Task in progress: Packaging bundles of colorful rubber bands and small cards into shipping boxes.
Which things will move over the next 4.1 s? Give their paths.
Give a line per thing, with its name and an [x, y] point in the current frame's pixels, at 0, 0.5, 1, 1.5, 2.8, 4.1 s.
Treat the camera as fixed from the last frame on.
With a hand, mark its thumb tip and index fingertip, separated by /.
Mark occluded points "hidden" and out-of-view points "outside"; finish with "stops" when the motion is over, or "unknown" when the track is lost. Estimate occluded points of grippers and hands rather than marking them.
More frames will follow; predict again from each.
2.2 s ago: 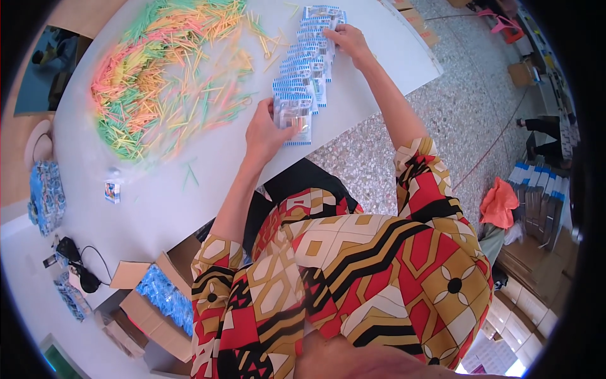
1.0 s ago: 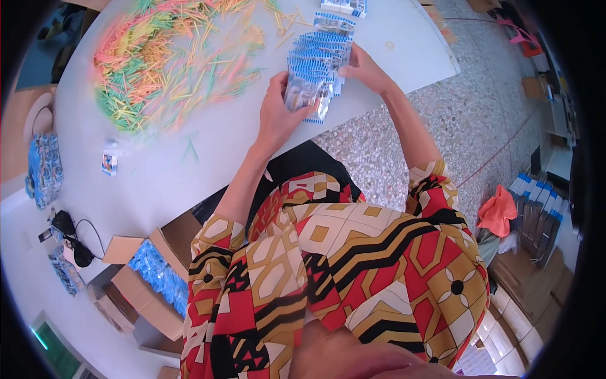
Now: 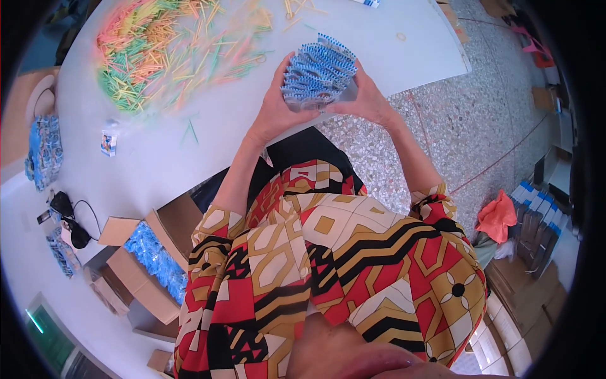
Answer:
bundle of blue-and-white packets: [319, 74] [307, 76] [311, 66] [302, 58] [132, 257] [130, 256]
left hand: [319, 116]/[291, 55] [322, 114]/[284, 44] [318, 107]/[277, 61] [312, 98]/[273, 64] [136, 252]/[127, 250] [139, 248]/[125, 262]
right hand: [325, 111]/[332, 56] [304, 113]/[312, 56] [299, 103]/[304, 61] [297, 94]/[296, 74] [192, 177]/[174, 172] [218, 177]/[207, 173]

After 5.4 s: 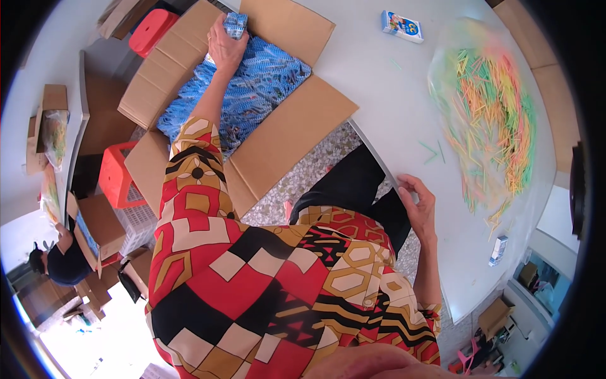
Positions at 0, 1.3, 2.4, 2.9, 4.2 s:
bundle of blue-and-white packets: [232, 28] [240, 40] stops
stack of empty printed pouches: [402, 27] [407, 28] [433, 112] [450, 200] [441, 185]
left hand: [247, 31]/[224, 15] [391, 16]/outside [419, 108]/[408, 91] [441, 211]/[445, 191] [434, 160]/[435, 179]
right hand: [402, 191]/[402, 179] [412, 193]/[414, 182] [441, 176]/[444, 158] [470, 198]/[458, 183] [463, 187]/[456, 170]

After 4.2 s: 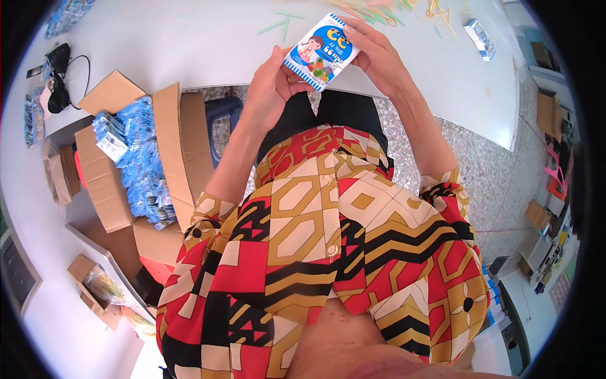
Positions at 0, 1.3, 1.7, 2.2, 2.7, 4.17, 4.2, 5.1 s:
stack of empty printed pouches: [322, 52] [324, 45] [331, 72] [296, 52] [298, 52] [288, 34] [287, 34] [257, 40]
tan rubber band: hidden hidden hidden hidden [310, 61] [367, 29] stops
left hand: [278, 47]/[310, 55] [291, 41]/[306, 41] [280, 38]/[323, 63] [283, 36]/[318, 39] [295, 42]/[309, 39] [274, 23]/[290, 13] [272, 25]/[287, 14] [242, 55]/[240, 50]
right hand: [345, 30]/[330, 23] [353, 42]/[340, 27] [343, 53]/[326, 34] [327, 45]/[326, 22] [321, 62]/[321, 56] [319, 44]/[311, 35] [312, 45]/[305, 37] [258, 25]/[243, 5]

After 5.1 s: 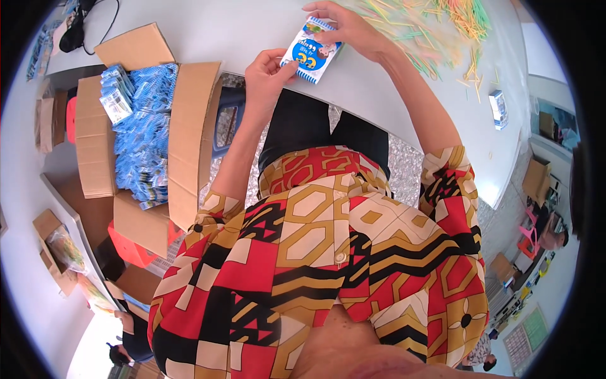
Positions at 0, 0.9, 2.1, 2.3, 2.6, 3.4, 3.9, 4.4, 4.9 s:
stack of empty printed pouches: [312, 50] [298, 39] [303, 38] stops
single blue-and-white printed pouch: hidden hidden [349, 86] [364, 90] [371, 81] [356, 99] [377, 108] [383, 94] [357, 74]
left hand: [293, 59]/[290, 53] [302, 60]/[277, 35] [361, 92]/[369, 94] [359, 89]/[367, 93] [366, 87]/[369, 88] [352, 102]/[352, 95] [366, 117]/[360, 112] [375, 109]/[369, 103] [360, 90]/[363, 79]
right hand: [318, 36]/[308, 10] [305, 30]/[304, 13] [349, 74]/[362, 67] [369, 78]/[380, 71] [386, 78]/[392, 57] [387, 116]/[386, 107] [389, 121]/[391, 114] [396, 107]/[400, 104] [428, 59]/[425, 55]

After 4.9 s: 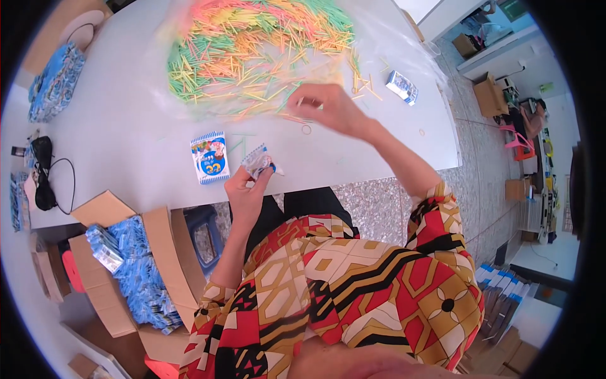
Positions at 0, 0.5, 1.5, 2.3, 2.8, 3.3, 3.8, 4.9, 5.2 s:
single blue-and-white printed pouch: [259, 162] [259, 154] [247, 156] [257, 157] [269, 157] [285, 163] [294, 159] [299, 167] [300, 165]
small bunch of pink sticks: hidden hidden hidden [324, 49] [334, 118] [333, 121] [324, 125] [306, 140] [302, 144]
left hand: [268, 172]/[265, 162] [267, 163]/[264, 154] [257, 164]/[255, 157] [266, 166]/[265, 162] [277, 167]/[275, 162] [289, 172]/[288, 161] [295, 170]/[292, 164] [304, 176]/[304, 173] [305, 178]/[301, 177]
right hand: [296, 113]/[293, 110] [312, 37]/[314, 37] [306, 35]/[311, 36] [331, 43]/[325, 48] [335, 106]/[337, 119] [332, 116]/[323, 113] [330, 80]/[307, 97] [290, 122]/[280, 141] [285, 131]/[276, 151]

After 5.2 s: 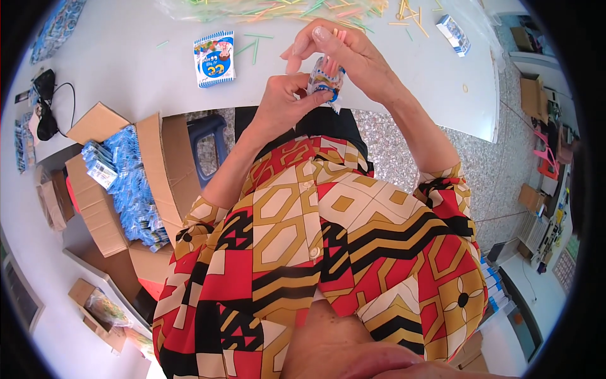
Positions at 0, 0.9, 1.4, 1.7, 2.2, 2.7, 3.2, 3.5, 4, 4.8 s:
single blue-and-white printed pouch: [326, 81] [313, 77] [306, 77] [309, 75] [314, 76] [316, 76] [312, 69] [311, 65] [307, 64] [331, 65]
single pink stick: hidden hidden hidden [341, 23] [340, 60] [333, 64] hidden hidden hidden hidden
left hand: [328, 97]/[325, 95] [314, 89]/[315, 77] [308, 88]/[301, 84] [307, 88]/[309, 78] [315, 88]/[314, 80] [313, 89]/[297, 91] [310, 85]/[299, 85] [309, 81]/[306, 73] [289, 69]/[289, 63] [329, 66]/[328, 60]
right hand: [313, 33]/[297, 56] [340, 33]/[340, 24] [336, 33]/[340, 27] [350, 27]/[347, 20] [361, 52]/[353, 46] [349, 58]/[347, 52] [358, 25]/[346, 10] [335, 64]/[324, 54] [328, 69]/[324, 60] [332, 77]/[333, 65]

